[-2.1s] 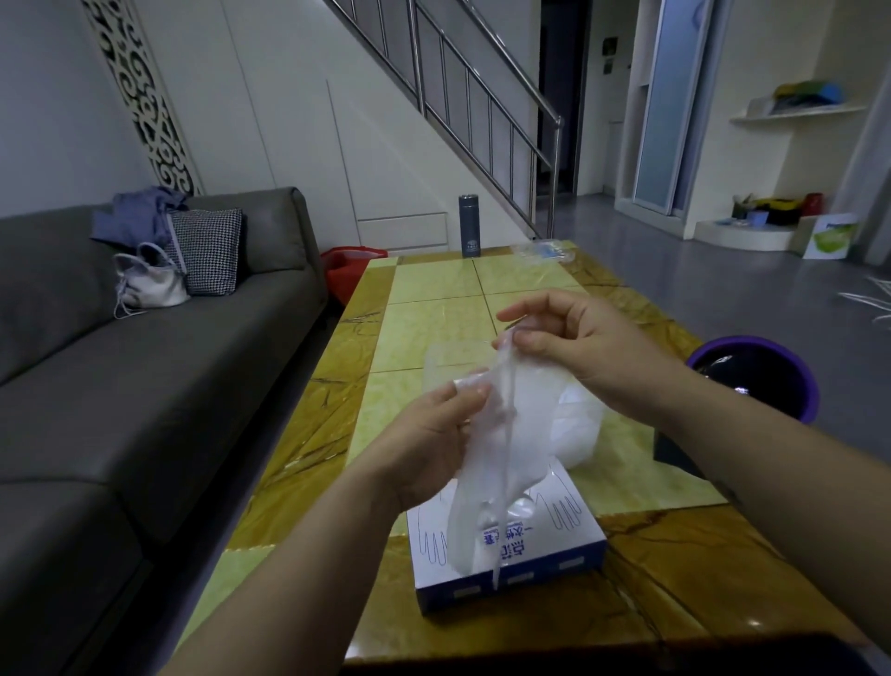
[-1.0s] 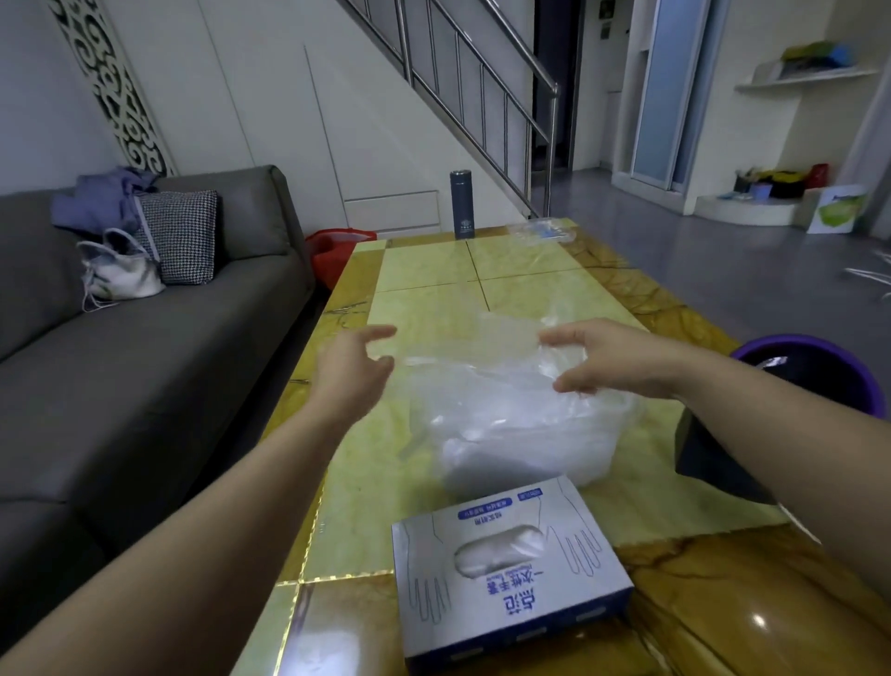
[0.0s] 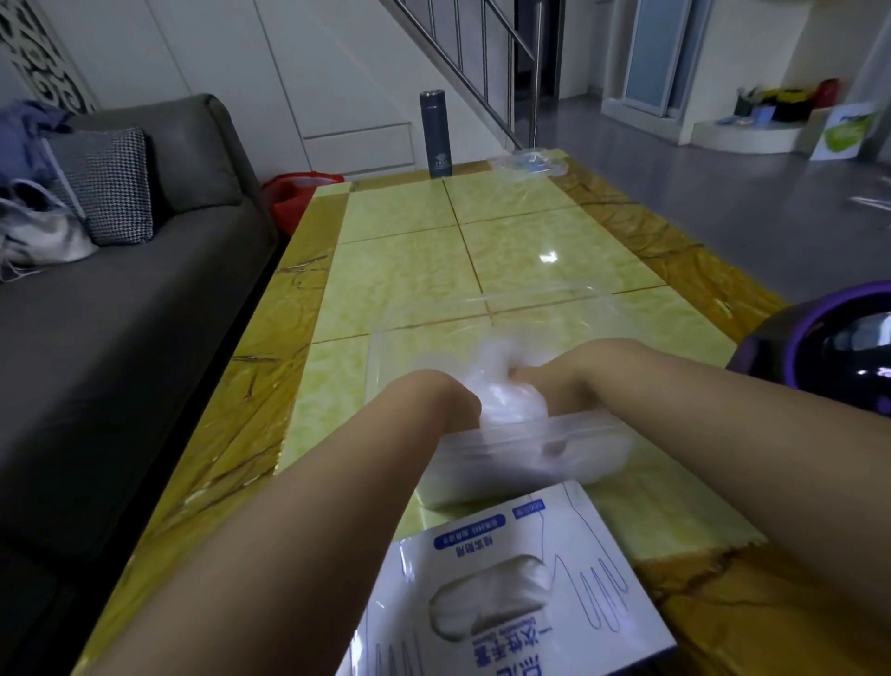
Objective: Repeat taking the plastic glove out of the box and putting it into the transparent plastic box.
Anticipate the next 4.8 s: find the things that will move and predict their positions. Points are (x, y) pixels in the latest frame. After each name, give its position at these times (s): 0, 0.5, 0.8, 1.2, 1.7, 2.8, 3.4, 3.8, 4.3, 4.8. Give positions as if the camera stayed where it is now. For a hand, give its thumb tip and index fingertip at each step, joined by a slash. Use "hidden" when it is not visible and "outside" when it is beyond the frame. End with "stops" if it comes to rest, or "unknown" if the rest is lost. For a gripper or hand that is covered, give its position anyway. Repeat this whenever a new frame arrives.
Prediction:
blue and white cardboard glove box: (498, 613) (498, 613) (498, 613) (505, 611) (502, 624) (523, 622) (516, 617) stops
clear plastic glove: (508, 401) (507, 381) hidden hidden hidden hidden hidden hidden hidden hidden
clear plastic glove: hidden hidden hidden (492, 596) (480, 577) (522, 474) (425, 504) (420, 514) (426, 366) (510, 363)
left hand: (472, 422)/(458, 423) (473, 351)/(473, 317) (472, 559)/(480, 542) (491, 596)/(490, 600) (495, 608)/(497, 558) (521, 639)/(498, 548) (382, 477)/(407, 465) (360, 513)/(388, 407) (380, 390)/(381, 316) (472, 402)/(489, 350)
right hand: (522, 417)/(512, 379) (536, 345)/(513, 325) (531, 563)/(509, 558) (498, 590)/(473, 575) (486, 586)/(481, 582) (603, 348)/(594, 377) (526, 583)/(489, 479) (604, 548)/(501, 380) (524, 361)/(509, 267) (553, 372)/(526, 308)

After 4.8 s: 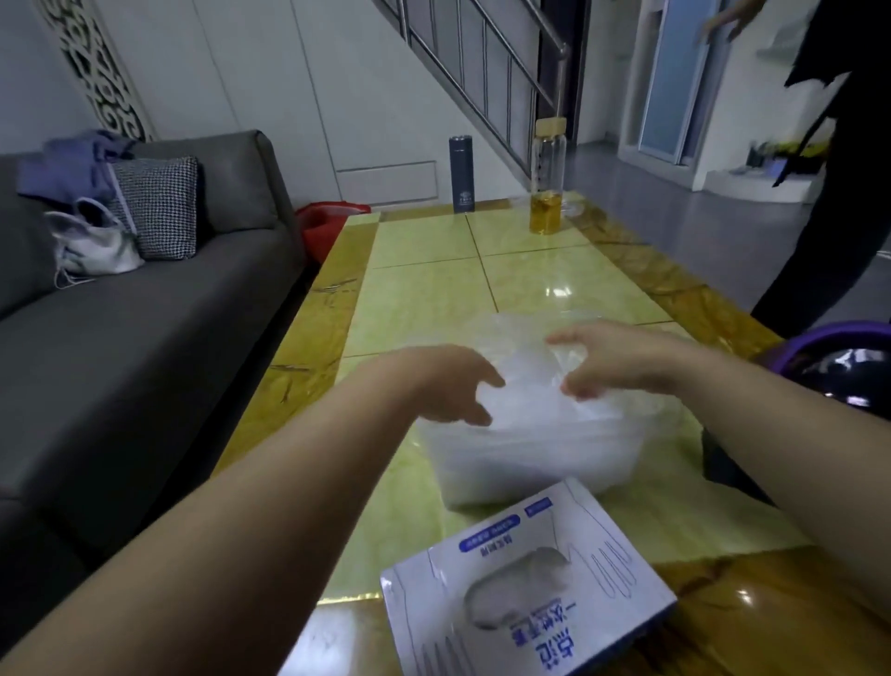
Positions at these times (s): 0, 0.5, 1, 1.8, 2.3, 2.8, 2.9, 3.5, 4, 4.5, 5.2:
blue and white cardboard glove box: (523, 602) (523, 602) (523, 602) (522, 604) (512, 591) (506, 581) (507, 576) (519, 578) (520, 573) (514, 567) (514, 567)
clear plastic glove: (526, 379) (525, 407) (523, 409) hidden hidden hidden hidden hidden hidden hidden hidden
clear plastic glove: hidden hidden hidden hidden (498, 580) (485, 576) (487, 589) (504, 594) (532, 554) (510, 501) (515, 339)
left hand: (492, 410)/(508, 367) (500, 451)/(506, 415) (512, 385)/(520, 357) (515, 591)/(496, 577) (473, 551)/(488, 531) (468, 547)/(488, 518) (469, 542)/(489, 514) (461, 553)/(497, 521) (463, 548)/(497, 515) (459, 450)/(513, 469) (482, 310)/(461, 270)
right hand: (564, 388)/(542, 332) (544, 437)/(514, 374) (521, 386)/(506, 357) (517, 570)/(511, 573) (495, 551)/(501, 561) (487, 564)/(484, 577) (494, 567)/(502, 589) (499, 573)/(499, 576) (523, 438)/(531, 449) (521, 373)/(533, 336) (544, 312)/(548, 257)

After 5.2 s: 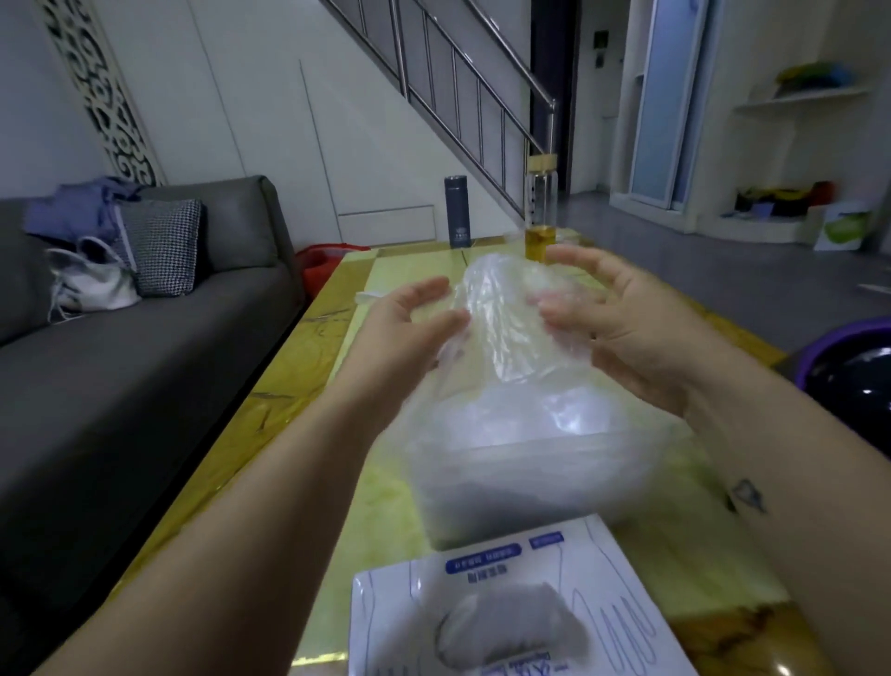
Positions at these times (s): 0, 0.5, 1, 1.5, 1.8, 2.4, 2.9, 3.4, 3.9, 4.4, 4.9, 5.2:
blue and white cardboard glove box: (518, 638) (518, 638) (518, 638) (518, 638) (518, 638) (524, 609) (536, 626) (525, 617) stops
clear plastic glove: (504, 342) (507, 396) (525, 414) (517, 419) hidden hidden hidden hidden hidden hidden hidden hidden
clear plastic glove: hidden hidden hidden (495, 616) (503, 618) (502, 568) (508, 605) (507, 535) (512, 516) (484, 541) (503, 397) (529, 394)
left hand: (468, 312)/(446, 273) (479, 351)/(492, 312) (483, 449)/(494, 436) (480, 371)/(500, 351) (488, 627)/(478, 604) (476, 562)/(471, 557) outside/(524, 530) (473, 520)/(469, 539) (504, 596)/(486, 495) (404, 408)/(425, 343) (384, 274)/(351, 213) (518, 415)/(507, 402)
right hand: (534, 309)/(537, 254) (578, 400)/(538, 347) (575, 452)/(560, 407) (511, 375)/(501, 367) (511, 592)/(503, 569) (504, 505)/(510, 515) (487, 490)/(487, 504) (477, 509)/(526, 422) (517, 403)/(500, 412) (499, 421)/(429, 438) (590, 329)/(562, 286) (590, 354)/(567, 287)

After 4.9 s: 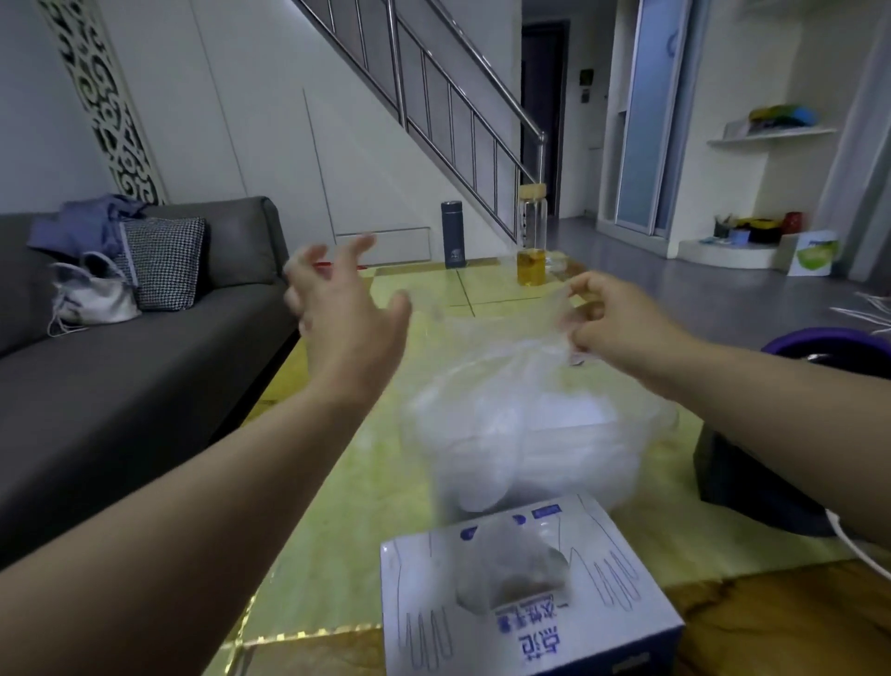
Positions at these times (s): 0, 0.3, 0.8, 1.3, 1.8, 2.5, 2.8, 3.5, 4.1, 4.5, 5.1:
clear plastic glove: (501, 397) (524, 396) (524, 427) (515, 425) (508, 438) hidden hidden hidden hidden hidden hidden
clear plastic glove: (504, 560) (504, 560) (504, 560) (504, 560) (504, 560) (498, 506) (500, 481) (444, 399) (525, 391) (533, 420) (511, 424)
left hand: (401, 288)/(374, 236) (515, 413)/(504, 403) (508, 466)/(516, 412) (497, 438)/(488, 419) (512, 509)/(495, 502) (485, 513)/(453, 497) (519, 449)/(496, 382) (460, 299)/(468, 302) (507, 397)/(510, 349) (482, 450)/(481, 428) (495, 433)/(492, 410)
right hand: (577, 337)/(553, 300) (578, 361)/(557, 302) (527, 417)/(498, 389) (552, 477)/(519, 409) (537, 509)/(519, 501) (533, 457)/(533, 455) (537, 409)/(516, 362) (495, 330)/(463, 299) (557, 398)/(556, 349) (586, 439)/(590, 385) (562, 478)/(519, 417)

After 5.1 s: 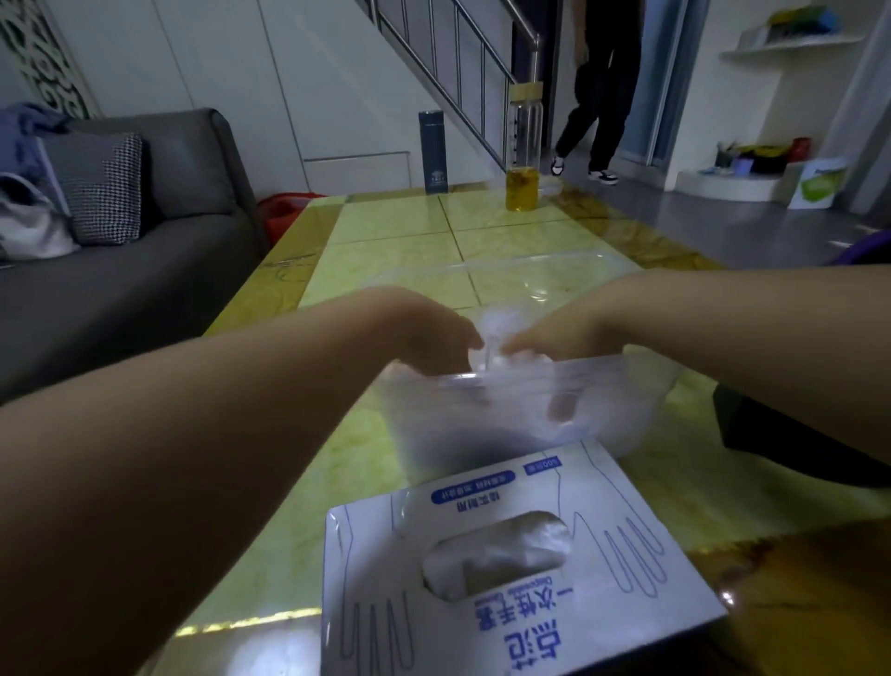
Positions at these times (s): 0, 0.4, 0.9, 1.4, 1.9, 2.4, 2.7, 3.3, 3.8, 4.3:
blue and white cardboard glove box: (510, 574) (510, 574) (522, 592) (519, 588) (508, 592) (509, 597) (504, 586) (489, 583) stops
clear plastic glove: hidden (492, 587) (486, 586) (464, 578) (439, 590) (471, 606) (454, 594) (427, 469) (284, 228) (455, 312)
left hand: (478, 373)/(475, 346) (439, 453)/(468, 438) (482, 606)/(476, 586) (488, 619)/(480, 482) (470, 627)/(480, 503) (473, 632)/(474, 491) (475, 630)/(472, 503) (406, 328)/(430, 345) (340, 157)/(390, 63) (327, 166)/(297, 115)
right hand: (561, 426)/(508, 355) (501, 479)/(491, 484) (520, 559)/(501, 582) (489, 541)/(456, 526) (478, 572)/(464, 571) (460, 532)/(464, 521) (449, 391)/(453, 399) (462, 283)/(405, 251) (521, 64)/(482, 139) (541, 298)/(517, 231)

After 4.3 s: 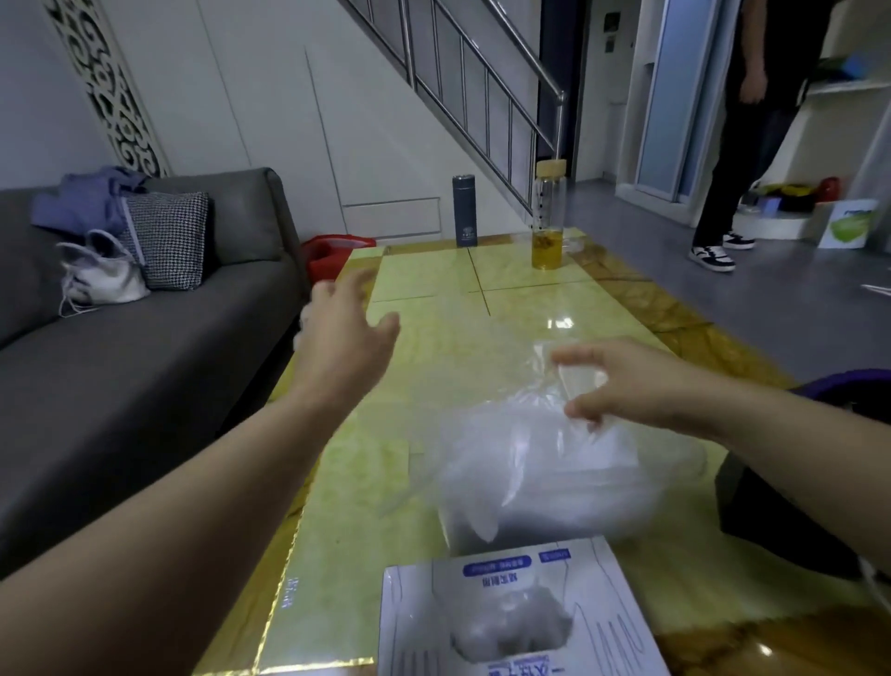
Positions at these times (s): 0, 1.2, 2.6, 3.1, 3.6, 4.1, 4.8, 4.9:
blue and white cardboard glove box: (518, 634) (518, 634) outside outside outside outside outside outside
clear plastic glove: (494, 425) (536, 454) (534, 501) hidden hidden hidden hidden hidden
clear plastic glove: (508, 616) (508, 616) (553, 622) (517, 544) (514, 543) (482, 508) (479, 468) (486, 483)
left hand: (398, 306)/(375, 263) (507, 473)/(515, 438) (536, 656)/(524, 596) (487, 551)/(491, 539) (468, 518)/(493, 537) (416, 484)/(438, 488) (463, 385)/(474, 397) (480, 419)/(483, 425)
right hand: (561, 410)/(543, 347) (569, 491)/(537, 426) (557, 526)/(578, 529) (562, 624)/(562, 618) (608, 567)/(592, 567) outside/(512, 647) (544, 417)/(542, 369) (549, 432)/(559, 425)

